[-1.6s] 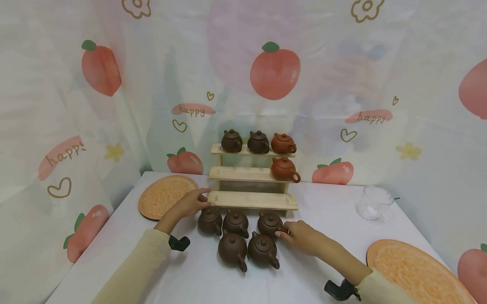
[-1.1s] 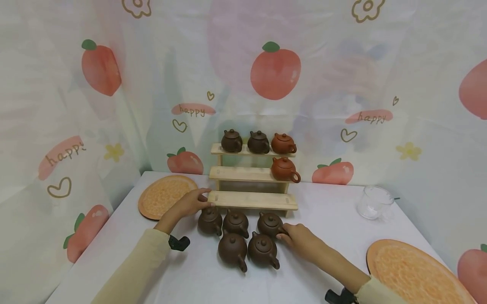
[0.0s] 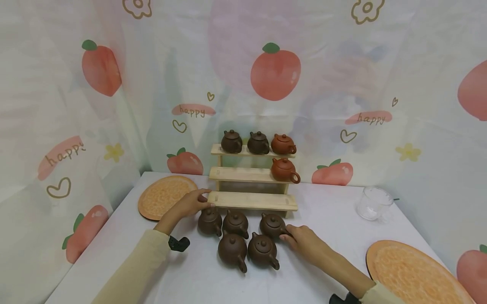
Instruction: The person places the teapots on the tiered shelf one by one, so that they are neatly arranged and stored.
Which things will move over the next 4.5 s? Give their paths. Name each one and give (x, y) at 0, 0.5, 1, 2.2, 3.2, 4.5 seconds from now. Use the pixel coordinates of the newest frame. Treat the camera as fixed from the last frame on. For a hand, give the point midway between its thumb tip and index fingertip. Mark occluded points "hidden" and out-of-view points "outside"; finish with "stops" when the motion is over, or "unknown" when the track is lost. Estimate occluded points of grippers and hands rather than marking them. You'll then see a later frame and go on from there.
dark brown clay teapot: (272, 225) (272, 222) (270, 213) (259, 172) (256, 169) (256, 169)
right hand: (291, 238) (292, 234) (289, 227) (276, 184) (271, 179) (279, 240)

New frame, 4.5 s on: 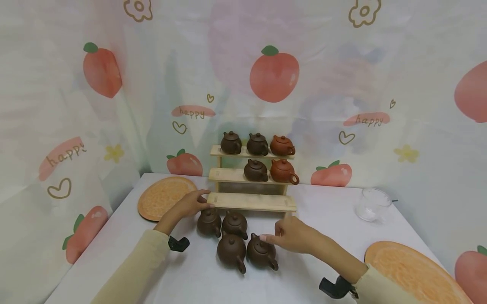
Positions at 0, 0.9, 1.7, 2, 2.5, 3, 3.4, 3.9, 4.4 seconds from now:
dark brown clay teapot: (261, 252) (262, 251) (268, 239) (266, 234) (263, 226) (256, 214) (246, 200) (231, 177) (229, 168)
right hand: (278, 241) (283, 264) (288, 252) (286, 247) (281, 238) (274, 227) (265, 213) (248, 190) (243, 178)

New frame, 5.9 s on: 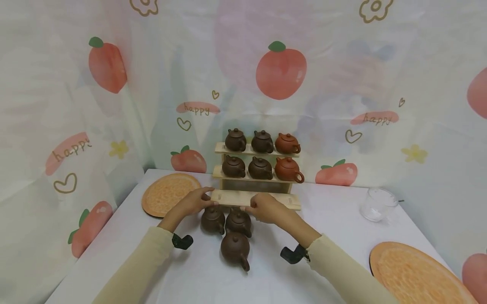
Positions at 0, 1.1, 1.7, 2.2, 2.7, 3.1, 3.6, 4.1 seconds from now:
dark brown clay teapot: (238, 222) (240, 222) (246, 223) (261, 231) (272, 232) (280, 219) (289, 199) (289, 196)
right hand: (256, 213) (260, 233) (266, 234) (282, 242) (293, 243) (301, 233) (308, 214) (307, 209)

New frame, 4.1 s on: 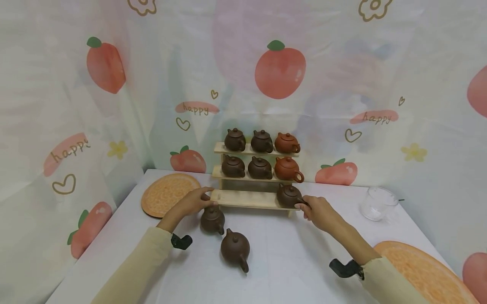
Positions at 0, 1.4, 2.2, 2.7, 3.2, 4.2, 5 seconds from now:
round brown clay teapot: (235, 247) (235, 247) (234, 247) (236, 249) (239, 249) (256, 232) (260, 200)
right hand: (306, 209) (297, 237) (252, 269) (257, 266) (263, 261) (278, 245) (279, 215)

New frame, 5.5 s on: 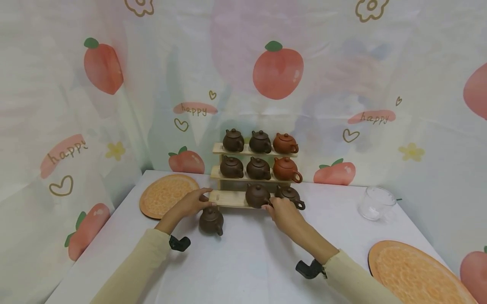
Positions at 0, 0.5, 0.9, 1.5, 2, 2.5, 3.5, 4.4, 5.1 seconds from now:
dark brown clay teapot: (211, 220) (211, 220) (211, 220) (211, 220) (211, 220) (211, 220) (231, 225) (233, 205) (228, 194)
right hand: (275, 208) (275, 208) (275, 208) (257, 212) (227, 230) (227, 234) (248, 237) (250, 219) (242, 206)

